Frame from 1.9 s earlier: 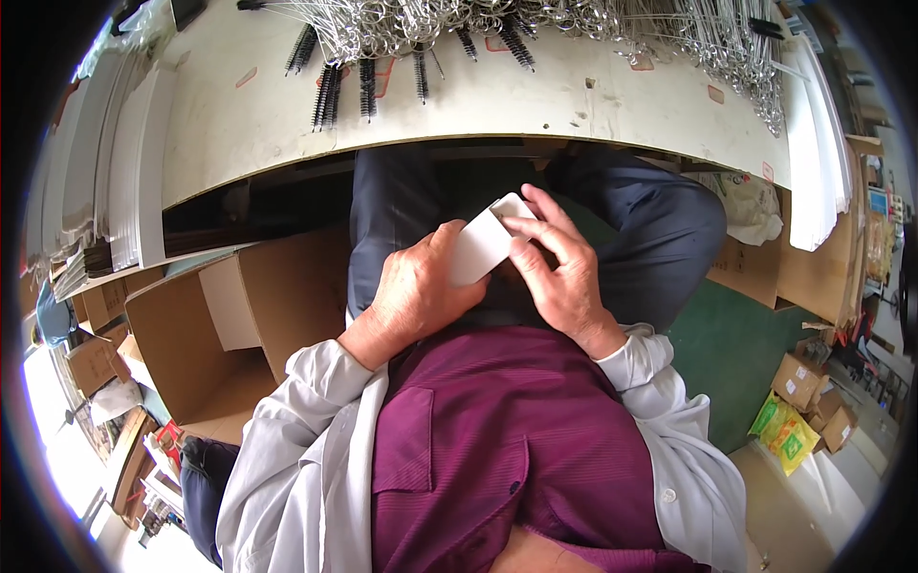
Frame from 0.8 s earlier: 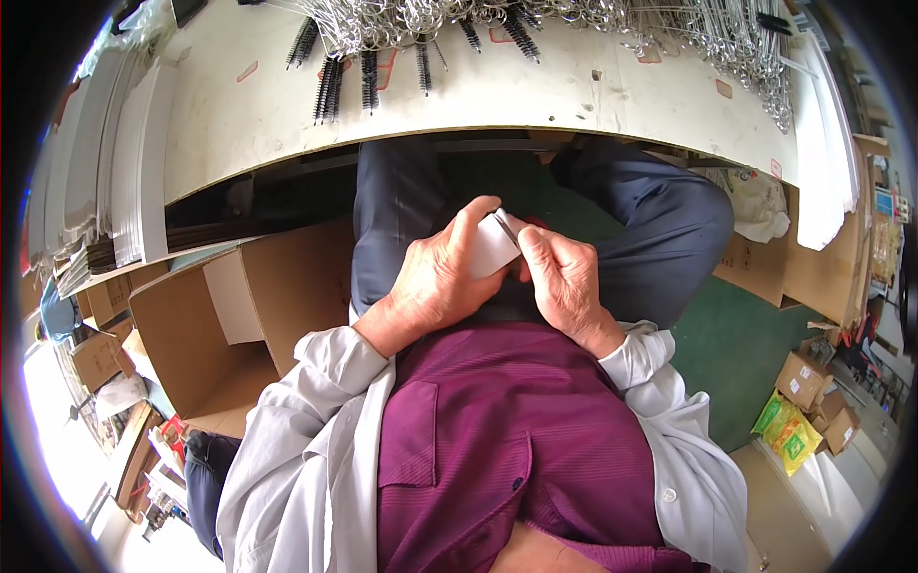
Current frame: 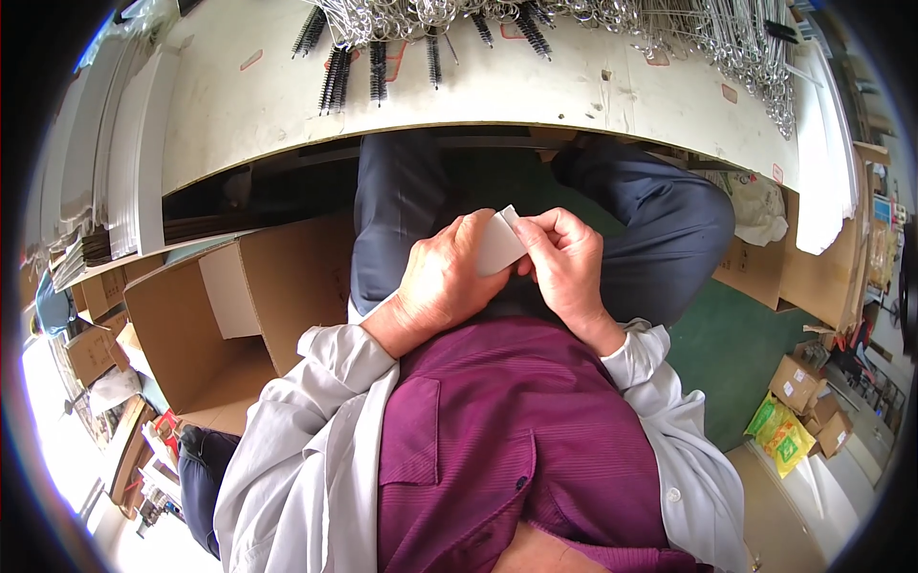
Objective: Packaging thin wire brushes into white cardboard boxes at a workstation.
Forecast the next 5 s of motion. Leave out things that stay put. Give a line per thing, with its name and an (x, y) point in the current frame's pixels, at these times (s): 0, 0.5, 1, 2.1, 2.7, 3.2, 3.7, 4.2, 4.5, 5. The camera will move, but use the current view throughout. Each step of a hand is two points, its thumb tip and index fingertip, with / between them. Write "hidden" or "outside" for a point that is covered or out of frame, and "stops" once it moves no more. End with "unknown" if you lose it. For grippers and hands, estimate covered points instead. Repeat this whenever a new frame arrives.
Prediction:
long white cardboard box: (491, 246) (483, 243) (459, 247) (155, 138) (146, 138) stops
black-bristled wire brush: (760, 27) (760, 27) (760, 27) (760, 27) (760, 27) (760, 27) (748, 21) outside outside hidden
white-bristled wire brush: hidden hidden hidden (745, 55) (745, 55) (747, 45) (749, 27) outside outside outside
left hand: (501, 261)/(489, 215) (497, 256)/(480, 206) (482, 269)/(466, 224) (147, 127)/(133, 104) (453, 144)/(463, 133) (535, 136)/(545, 129) (525, 102)/(533, 94) (526, 101)/(537, 94) (527, 102)/(535, 95) (512, 96)/(518, 91)
right hand: (517, 221)/(517, 234) (494, 246)/(497, 206) (516, 216)/(510, 184) (640, 151)/(639, 146) (721, 89)/(708, 80) (696, 20)/(678, 28) (680, 15)/(667, 13) outside outside (630, 14)/outside

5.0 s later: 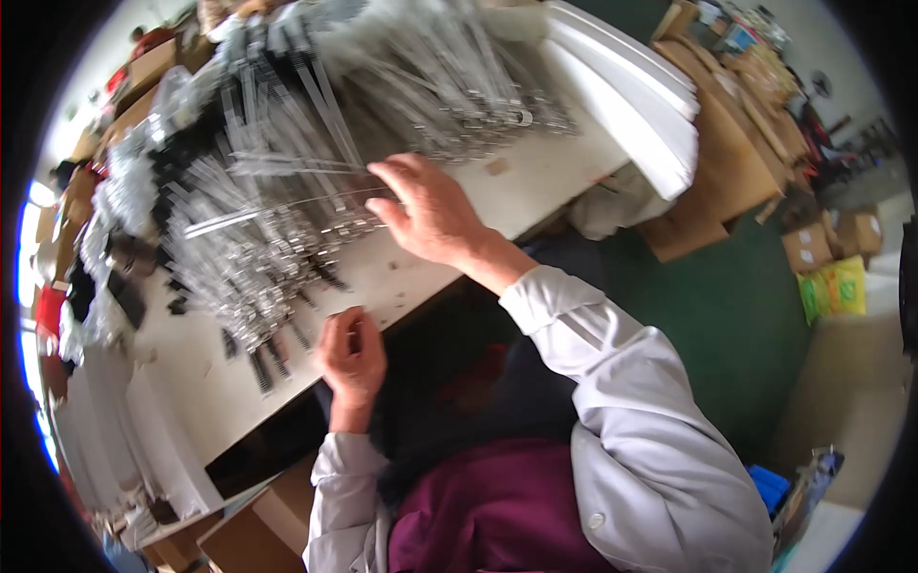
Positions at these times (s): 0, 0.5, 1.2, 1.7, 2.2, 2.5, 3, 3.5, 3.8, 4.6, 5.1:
long white cardboard box: hidden (618, 102) (618, 102) (618, 102) (625, 104) (677, 79) (367, 358) (364, 376) (364, 375) (356, 384) (362, 384)
white-bristled wire brush: (275, 209) (254, 213) (254, 213) (254, 213) (254, 213) (254, 213) (254, 213) (254, 213) (254, 213) hidden hidden
left hand: (361, 317)/(361, 312) (356, 316)/(357, 310) (359, 314)/(359, 309) (358, 315)/(358, 310) (360, 315)/(359, 308) (362, 315)/(360, 309) (467, 403)/(455, 351) (402, 372)/(379, 320) (400, 368)/(377, 319) (397, 379)/(380, 333) (409, 367)/(388, 322)
right hand: (376, 202)/(379, 169) (642, 173)/(659, 139) (645, 171)/(661, 140) (651, 176)/(665, 144) (667, 176)/(678, 145) (687, 159)/(710, 137) (511, 345)/(477, 299) (451, 338)/(428, 302) (438, 342)/(436, 300) (430, 325)/(432, 333) (429, 357)/(400, 316)

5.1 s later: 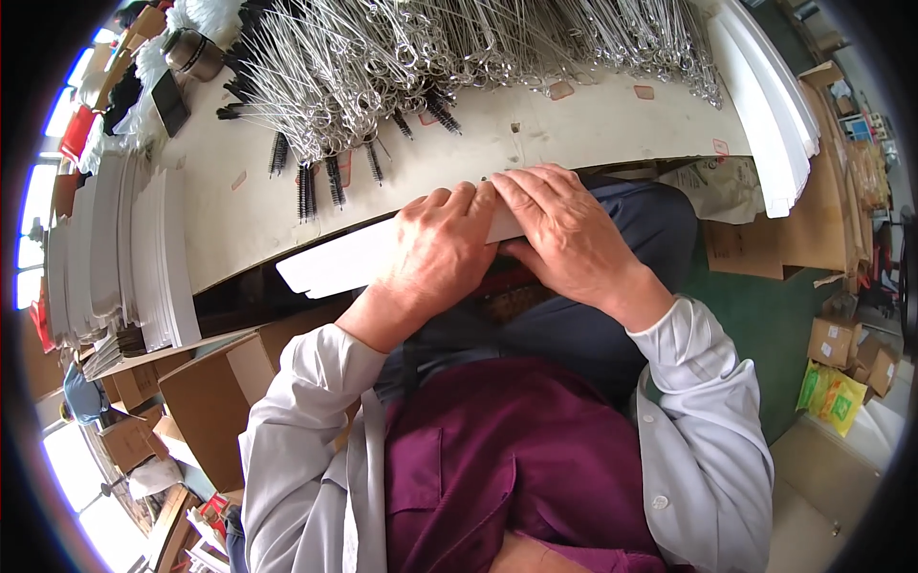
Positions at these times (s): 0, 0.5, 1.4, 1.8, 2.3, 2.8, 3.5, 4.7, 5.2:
long white cardboard box: (427, 239) (442, 202) (476, 167) (484, 170) (483, 190) (447, 236) (455, 266) (456, 289) (459, 287)
left hand: (481, 242)/(484, 184) (465, 226)/(452, 164) (475, 195)/(463, 143) (408, 221)/(411, 169) (384, 245)/(389, 196) (455, 262)/(437, 205) (469, 294)/(447, 236) (486, 289)/(463, 254) (489, 294)/(466, 269)
right hand: (512, 238)/(506, 180) (522, 210)/(508, 157) (540, 182)/(523, 132) (548, 183)/(542, 131) (595, 174)/(582, 142) (498, 232)/(494, 191) (486, 264)/(489, 250) (477, 272)/(479, 265) (489, 262)/(491, 269)

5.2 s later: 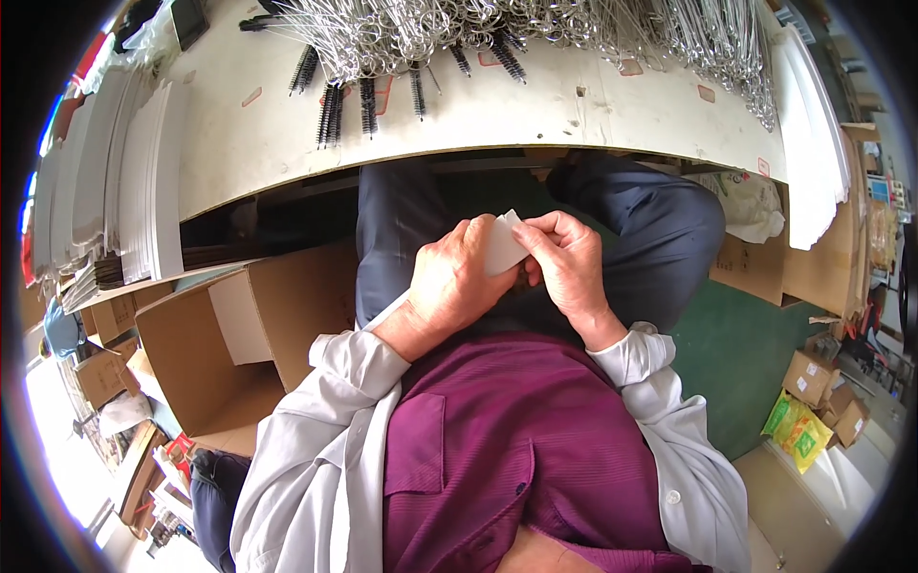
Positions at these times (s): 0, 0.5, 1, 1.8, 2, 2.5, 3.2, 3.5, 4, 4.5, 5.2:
long white cardboard box: (495, 248) (488, 245) (477, 242) (246, 151) (235, 170) (243, 153) (270, 52) stops
bunch of white-bristled wire brushes: hidden hidden hidden outside outside outside (663, 18) (676, 44) (680, 100) (713, 119) (836, 136)
few black-bristled wire brushes: hidden hidden hidden hidden hidden hidden outside outside (728, 42) (726, 55) outside
left hand: (510, 259)/(492, 229) (506, 258)/(487, 216) (495, 254)/(477, 213) (299, 151)/(272, 126) (265, 126)/(237, 131) (252, 87)/(215, 84) (518, 60)/(512, 20) outside (616, 52)/(599, 46) (626, 43)/(617, 35) outside
right hand: (518, 226)/(518, 233) (511, 240)/(508, 223) (490, 250)/(492, 211) (540, 190)/(540, 177) (605, 145)/(607, 135) (648, 69)/(653, 56) (652, 78)/(656, 90) (653, 115)/(648, 128) (628, 170)/(615, 178) (647, 188)/(635, 196) (823, 207)/(801, 201)

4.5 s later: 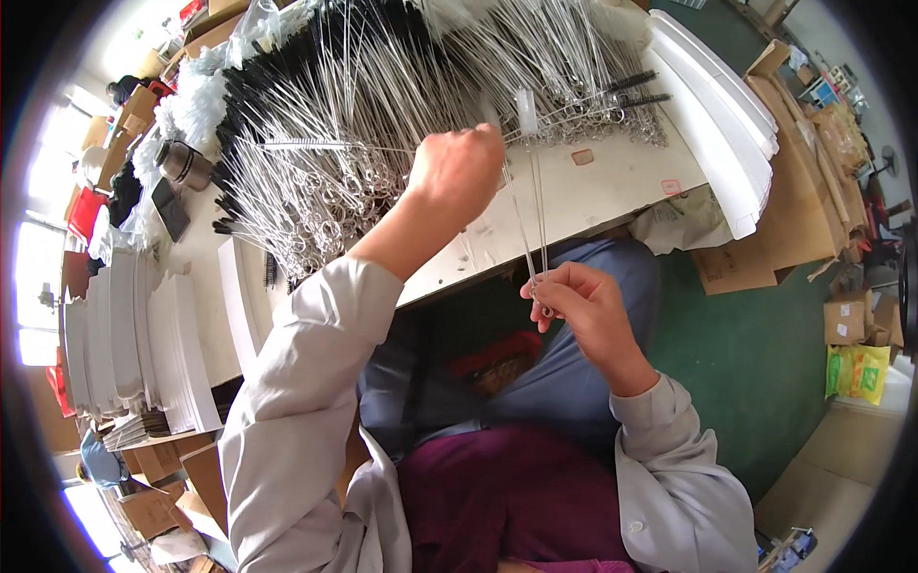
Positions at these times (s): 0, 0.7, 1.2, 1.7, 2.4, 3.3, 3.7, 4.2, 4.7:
white-bristled wire brush: (341, 146) (341, 146) (341, 146) (341, 146) (341, 146) (341, 146) (341, 146) (344, 153) (354, 104)
bunch of white-bristled wire brushes: (536, 215) (625, 158) (655, 191) (535, 301) (503, 356) (528, 280) (589, 254) (536, 190) (518, 176)
few black-bristled wire brushes: (574, 112) (390, 46) hidden hidden hidden hidden hidden hidden hidden
left hand: (487, 159)/(480, 152) (422, 101)/(413, 96) (496, 93)/(478, 68) (569, 265)/(594, 236) (554, 310)/(568, 295) (456, 202)/(477, 206) (403, 170)/(406, 172) (401, 166)/(394, 176) (402, 118)/(410, 122)
right hand: (538, 285)/(532, 295) (693, 212)/(670, 222) (769, 46)/(759, 103) (557, 229)/(605, 263) (528, 263)/(561, 283) (533, 290)/(517, 303) (576, 234)/(555, 250) (516, 172)/(514, 192) (495, 157)/(511, 180)

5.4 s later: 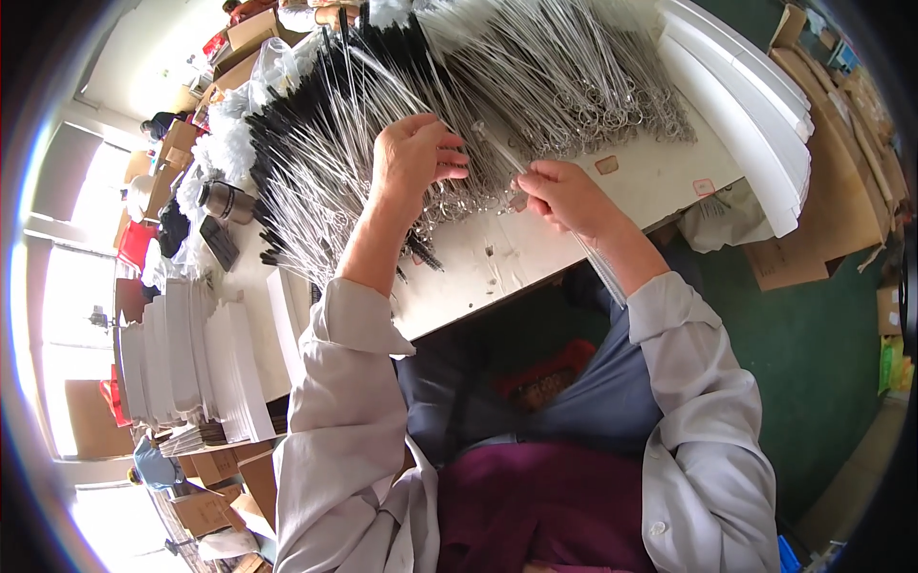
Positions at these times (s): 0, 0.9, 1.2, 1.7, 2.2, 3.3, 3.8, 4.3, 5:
bunch of white-bristled wire brushes: (545, 193) (567, 234) (595, 277) (627, 281) (625, 270) (781, 300) (582, 126) (593, 141) (558, 168)
bunch of wide white-bristled wire brushes: (480, 100) (486, 135) (523, 187) (543, 218) (550, 218) (692, 187) (533, 83) (533, 86) hidden
left hand: (438, 125)/(438, 120) (500, 203)/(496, 185) (503, 203)/(500, 183) (537, 250)/(516, 246) (542, 231)/(534, 252) (526, 222)/(510, 213) (516, 255)/(508, 233) (517, 247)/(507, 237) (512, 236)/(504, 235)
right hand: (518, 178)/(525, 198) (542, 221)/(550, 238) (571, 274)/(577, 287) (604, 281)/(603, 296) (591, 260)/(607, 267) (762, 288)/(748, 297) (571, 128)/(594, 124) (580, 157)/(600, 151) (535, 186)/(548, 171)

